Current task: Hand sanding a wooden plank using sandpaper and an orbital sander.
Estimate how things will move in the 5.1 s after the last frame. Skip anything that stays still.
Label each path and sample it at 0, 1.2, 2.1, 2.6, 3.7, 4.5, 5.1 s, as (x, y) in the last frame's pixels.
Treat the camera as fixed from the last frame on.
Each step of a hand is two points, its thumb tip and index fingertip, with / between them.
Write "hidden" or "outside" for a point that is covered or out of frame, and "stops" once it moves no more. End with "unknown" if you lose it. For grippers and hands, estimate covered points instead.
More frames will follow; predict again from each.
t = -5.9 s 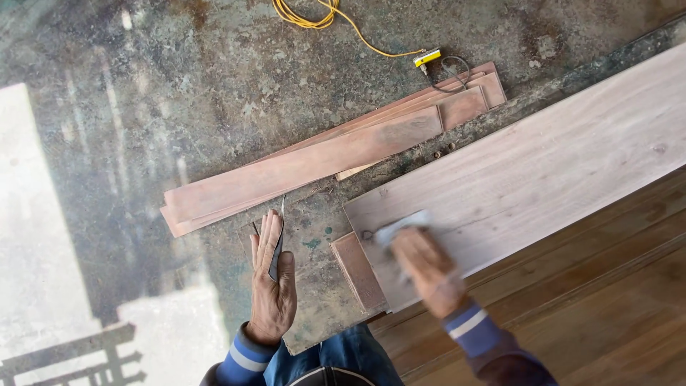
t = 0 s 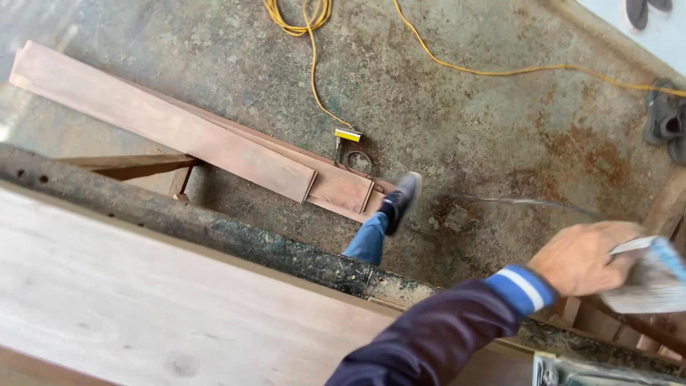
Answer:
teal orbital sander: (606, 373) (402, 195) (186, 202) (201, 182) (97, 175) (92, 188) (200, 204)
worn grey sandpaper sheet: (646, 285) (76, 302) outside outside outside outside outside
light blue sandpaper sheet: (667, 257) (33, 295) outside outside outside outside outside
left hand: (630, 256)/(644, 246) (29, 312)/(46, 303) outside outside outside outside outside

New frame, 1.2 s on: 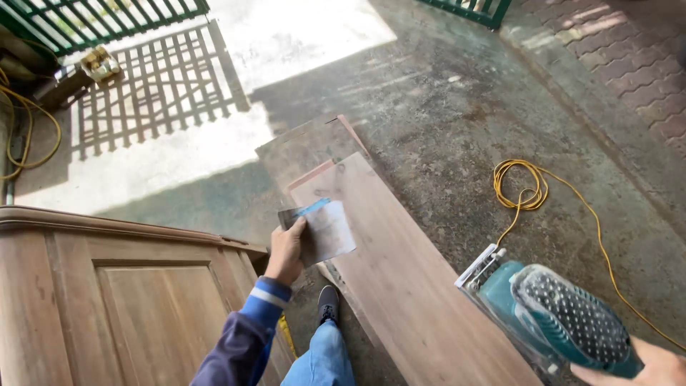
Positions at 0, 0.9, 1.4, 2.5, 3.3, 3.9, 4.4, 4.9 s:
teal orbital sander: (552, 316) (401, 217) (403, 208) (354, 163) (348, 168) (391, 221) (329, 150) (347, 148)
worn grey sandpaper sheet: (325, 232) (390, 221) (366, 179) (335, 139) (332, 147) (347, 183) (318, 129) (341, 126)
light blue sandpaper sheet: (309, 210) (402, 208) (380, 159) (349, 117) (346, 123) (362, 161) (331, 104) (352, 99)
left hand: (301, 219)/(307, 219) (385, 209)/(386, 192) (361, 165)/(365, 152) (336, 114)/(345, 108) (332, 122)/(340, 115) (344, 161)/(356, 153) (315, 102)/(321, 95) (336, 103)/(342, 100)
right hand: (632, 357)/(638, 332) (423, 241)/(420, 234) (411, 266)/(416, 255) (347, 160)/(360, 152) (345, 170)/(356, 162) (411, 265)/(423, 254) (322, 147)/(340, 136) (342, 146)/(353, 135)

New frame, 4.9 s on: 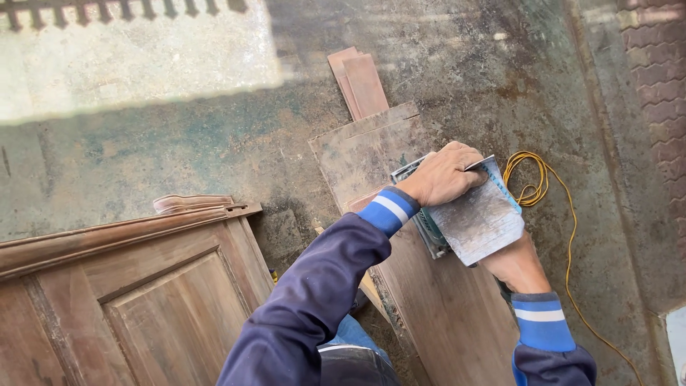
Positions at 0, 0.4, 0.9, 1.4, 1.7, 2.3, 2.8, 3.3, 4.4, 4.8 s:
teal orbital sander: (442, 206) (443, 205) (438, 224) (454, 287) (451, 222) (436, 214) (441, 194) (441, 191) (459, 302) (437, 222)
worn grey sandpaper sheet: (476, 219) (475, 218) (465, 239) (503, 342) (479, 243) (465, 236) (467, 205) (461, 194) (514, 346) (465, 219)
light blue sandpaper sheet: (503, 190) (503, 191) (491, 212) (528, 319) (510, 218) (489, 208) (494, 179) (488, 164) (541, 322) (490, 190)
left hand: (477, 186)/(482, 178) (480, 182)/(478, 173) (468, 201)/(467, 192) (496, 307)/(505, 296) (486, 207)/(493, 195) (467, 198)/(464, 190) (471, 165)/(473, 153) (465, 158)/(466, 148) (509, 304)/(509, 296) (463, 181)/(460, 174)
right hand: (463, 236)/(473, 215) (462, 235)/(475, 216) (455, 252)/(470, 229) (485, 334)/(501, 327) (461, 256)/(481, 238) (449, 249)/(466, 231) (454, 216)/(474, 200) (449, 207)/(467, 190) (484, 319)/(493, 295) (446, 233)/(461, 202)

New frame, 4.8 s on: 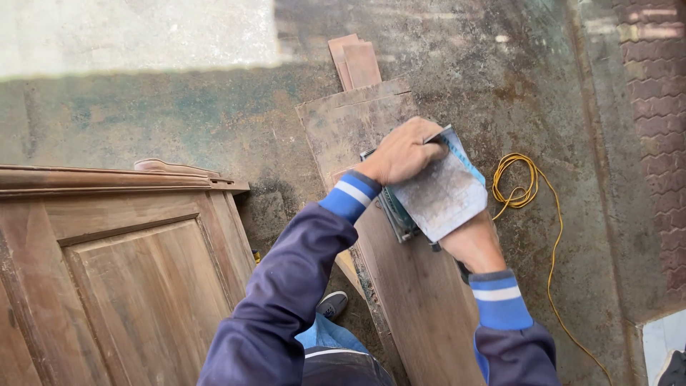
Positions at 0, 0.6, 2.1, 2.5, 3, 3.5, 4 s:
teal orbital sander: (414, 193) (417, 247) (422, 143) (424, 142) (427, 231) (444, 325) (429, 197)
worn grey sandpaper sheet: (441, 191) (457, 276) (453, 124) (458, 123) (467, 251) (495, 379) (465, 202)
light blue sandpaper sheet: (466, 162) (482, 246) (479, 93) (483, 91) (493, 220) (520, 362) (493, 173)
left hand: (441, 151)/(440, 147) (454, 233)/(452, 226) (458, 82)/(450, 84) (460, 79)/(453, 81) (464, 206)/(456, 204) (485, 347)/(494, 334) (468, 161)/(463, 157)
right hand: (421, 202)/(440, 176) (438, 280)/(450, 252) (423, 156)/(440, 141) (425, 156)/(442, 141) (447, 257)/(457, 229) (463, 366)/(474, 338) (439, 205)/(454, 177)

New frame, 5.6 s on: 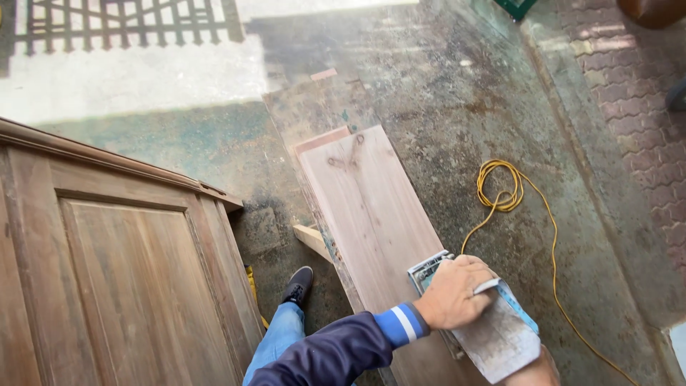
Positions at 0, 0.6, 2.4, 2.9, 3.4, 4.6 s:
teal orbital sander: (456, 302) (399, 168) outside outside outside outside
worn grey sandpaper sheet: (496, 336) (423, 155) outside (403, 322) (390, 312) (362, 234)
light blue sandpaper sheet: (518, 309) (439, 127) hidden (398, 288) (377, 274) (316, 112)
left hand: (489, 297)/(493, 287) (420, 123)/(418, 123) outside (387, 297)/(396, 302) (371, 280)/(382, 276) (306, 136)/(327, 116)

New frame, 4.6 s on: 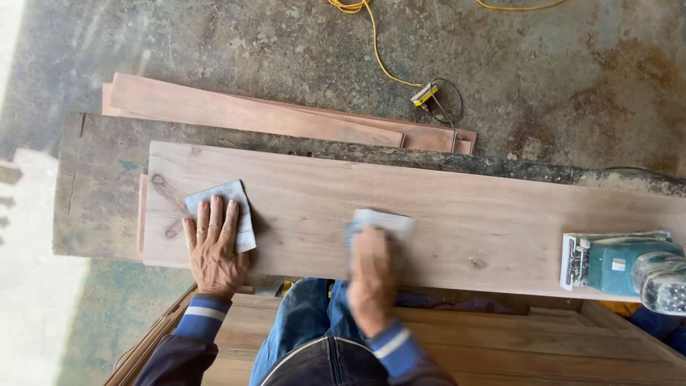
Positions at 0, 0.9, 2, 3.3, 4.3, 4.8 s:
worn grey sandpaper sheet: (379, 236) (462, 201) (256, 202) (471, 219) (461, 216) (469, 209)
light blue sandpaper sheet: (222, 216) (213, 220) (232, 265) (250, 200) (358, 211) (349, 185)
left hand: (244, 238)/(233, 205) (233, 237)/(225, 205) (239, 290)/(237, 249) (282, 210)/(248, 188) (364, 223)/(343, 188) (357, 203)/(341, 166)
right hand: (372, 268)/(365, 239) (434, 227)/(435, 203) (262, 223)/(234, 208) (461, 230)/(457, 224) (449, 223)/(445, 213) (458, 227)/(454, 216)

